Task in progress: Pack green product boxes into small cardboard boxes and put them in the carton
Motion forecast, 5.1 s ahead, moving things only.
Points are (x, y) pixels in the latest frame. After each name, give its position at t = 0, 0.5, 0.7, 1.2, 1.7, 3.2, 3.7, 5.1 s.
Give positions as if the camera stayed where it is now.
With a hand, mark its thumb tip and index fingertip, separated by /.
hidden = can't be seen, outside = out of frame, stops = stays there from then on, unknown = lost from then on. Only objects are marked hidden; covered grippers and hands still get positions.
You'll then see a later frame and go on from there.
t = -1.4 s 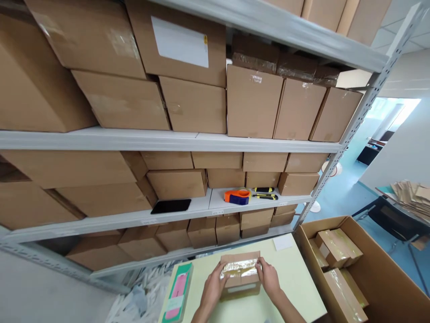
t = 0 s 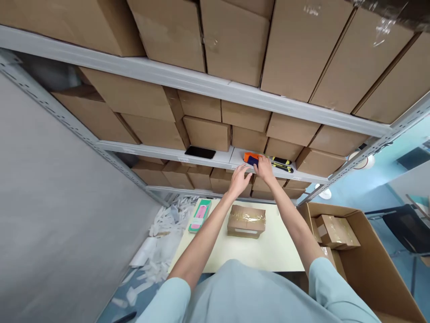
orange and blue tape dispenser: (253, 160) (252, 164) (252, 196) (247, 209) (238, 219) (244, 236) (240, 234) (252, 212)
left hand: (249, 174)/(251, 168) (238, 193)/(240, 188) (238, 213)/(239, 208) (238, 223)/(238, 218) (220, 214)/(223, 206) (234, 225)/(231, 227) (230, 226)/(227, 228) (232, 217)/(229, 218)
right hand: (256, 165)/(259, 159) (254, 172)/(256, 167) (249, 202)/(249, 197) (240, 220)/(241, 212) (233, 230)/(235, 227) (246, 252)/(252, 250) (239, 244)/(248, 242) (250, 216)/(263, 217)

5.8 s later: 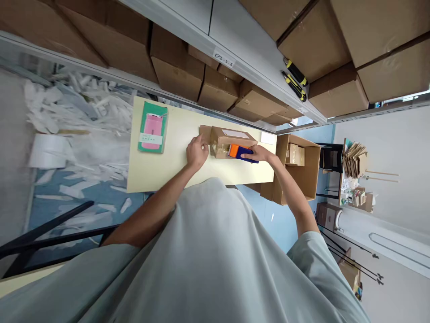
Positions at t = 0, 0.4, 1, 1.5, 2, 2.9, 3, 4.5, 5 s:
small cardboard box: (227, 142) (232, 141) (233, 156) (232, 156) (231, 155) (241, 161) (241, 161) (234, 157) (238, 157)
orange and blue tape dispenser: (243, 153) (245, 152) (242, 158) (278, 161) (263, 159) (272, 92) (273, 65) hidden hidden
left hand: (209, 145)/(205, 135) (225, 153)/(228, 131) (222, 166)/(218, 143) (220, 165)/(217, 143) (220, 167)/(216, 143) (262, 130)/(269, 104) (263, 112)/(269, 81) (228, 158)/(213, 155) (223, 157)/(210, 154)
right hand: (237, 158)/(248, 159) (240, 156)/(251, 157) (237, 160)/(242, 159) (276, 164)/(282, 166) (261, 162)/(264, 161) (271, 109)/(268, 102) (273, 85)/(270, 78) (241, 154)/(243, 150) (251, 156)/(252, 151)

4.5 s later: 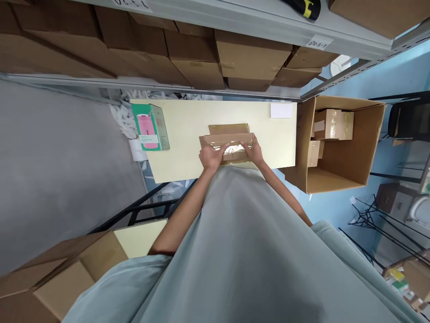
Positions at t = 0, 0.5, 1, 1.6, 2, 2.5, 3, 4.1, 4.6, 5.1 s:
small cardboard box: (228, 145) (229, 145) (228, 143) (227, 139) (224, 133) (220, 138) (226, 141) (137, 247) (115, 289) (103, 304)
left hand: (227, 145)/(212, 143) (219, 146)/(206, 143) (212, 149)/(208, 144) (203, 154)/(204, 145) (190, 137)/(194, 131) (203, 151)/(186, 140) (206, 155)/(197, 141) (141, 271)/(117, 275) (133, 306)/(117, 314) outside
right hand: (240, 139)/(246, 132) (251, 141)/(259, 132) (250, 146)/(249, 139) (256, 147)/(253, 143) (257, 139)/(254, 133) (244, 146)/(249, 140) (250, 150)/(250, 136) (159, 235)/(153, 212) (115, 277)/(88, 279) (83, 302)/(71, 297)

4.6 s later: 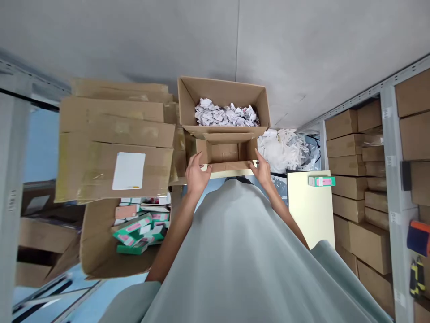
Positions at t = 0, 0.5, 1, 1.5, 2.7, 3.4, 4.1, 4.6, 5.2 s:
small cardboard box: (226, 152) (225, 146) (217, 146) stops
crumpled white paper wad: hidden hidden hidden (244, 102) (206, 141) stops
crumpled white paper wad: hidden hidden hidden hidden hidden (225, 107) (222, 146) (223, 150) (223, 150)
left hand: (209, 165)/(203, 152) (209, 143)/(199, 123) (206, 134)/(206, 130) (205, 132)/(207, 126) (203, 134)/(207, 130) (201, 132)/(206, 128) (203, 133)/(206, 130) stops
right hand: (249, 162)/(253, 148) (250, 152)/(250, 143) (250, 114)/(252, 105) (250, 106)/(253, 91) (233, 124)/(232, 122) (225, 109)/(230, 106) (223, 150)/(221, 145) (212, 117)/(213, 110) (205, 109)/(203, 105)

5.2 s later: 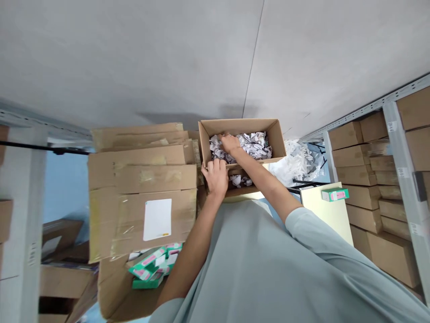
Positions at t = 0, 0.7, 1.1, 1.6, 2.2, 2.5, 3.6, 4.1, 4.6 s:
small cardboard box: (241, 182) (241, 182) (242, 181) (246, 183) (328, 224) (342, 244) (359, 241) (363, 243) (362, 244)
green and pink product box: (335, 194) (335, 194) (335, 194) (335, 194) (335, 194) (335, 194) (338, 193) (352, 201) (374, 250)
crumpled white paper wad: (236, 180) (236, 180) (236, 180) (247, 189) (333, 228) (345, 244) (335, 227) (335, 227) hidden
crumpled white paper wad: (220, 140) (250, 172) (250, 183) (254, 188) (325, 232) (338, 249) (332, 236) (332, 236) hidden
left hand: (226, 169)/(225, 165) (227, 169)/(226, 161) (229, 171)/(225, 153) (225, 192)/(218, 181) (314, 215)/(311, 206) (333, 229)/(329, 223) (332, 202)/(332, 188) (348, 207)/(343, 201) (358, 240)/(362, 236)
right hand: (223, 142)/(219, 137) (252, 176)/(251, 179) (257, 182)/(260, 180) (273, 191)/(271, 191) (341, 251)/(339, 252) (354, 275)/(350, 274) (380, 265)/(369, 263) (386, 265)/(376, 260) (378, 263)/(397, 258)

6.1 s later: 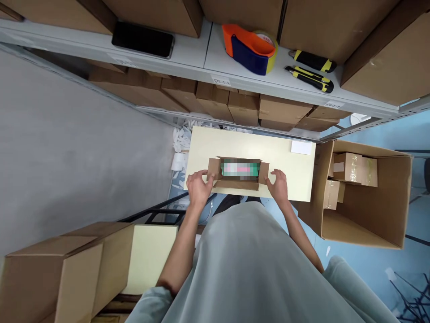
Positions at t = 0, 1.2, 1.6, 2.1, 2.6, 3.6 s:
small cardboard box: (239, 173) (120, 297) (95, 309) (85, 312) stops
green and pink product box: (240, 169) (126, 288) (101, 301) (85, 308) stops
crumpled white paper wad: hidden hidden hidden hidden (52, 263) outside
left hand: (212, 174)/(208, 171) outside outside outside outside outside
right hand: (266, 177)/(269, 173) (142, 256)/(145, 257) (108, 270)/(112, 272) (24, 305)/(37, 293) (44, 265)/(60, 256) outside

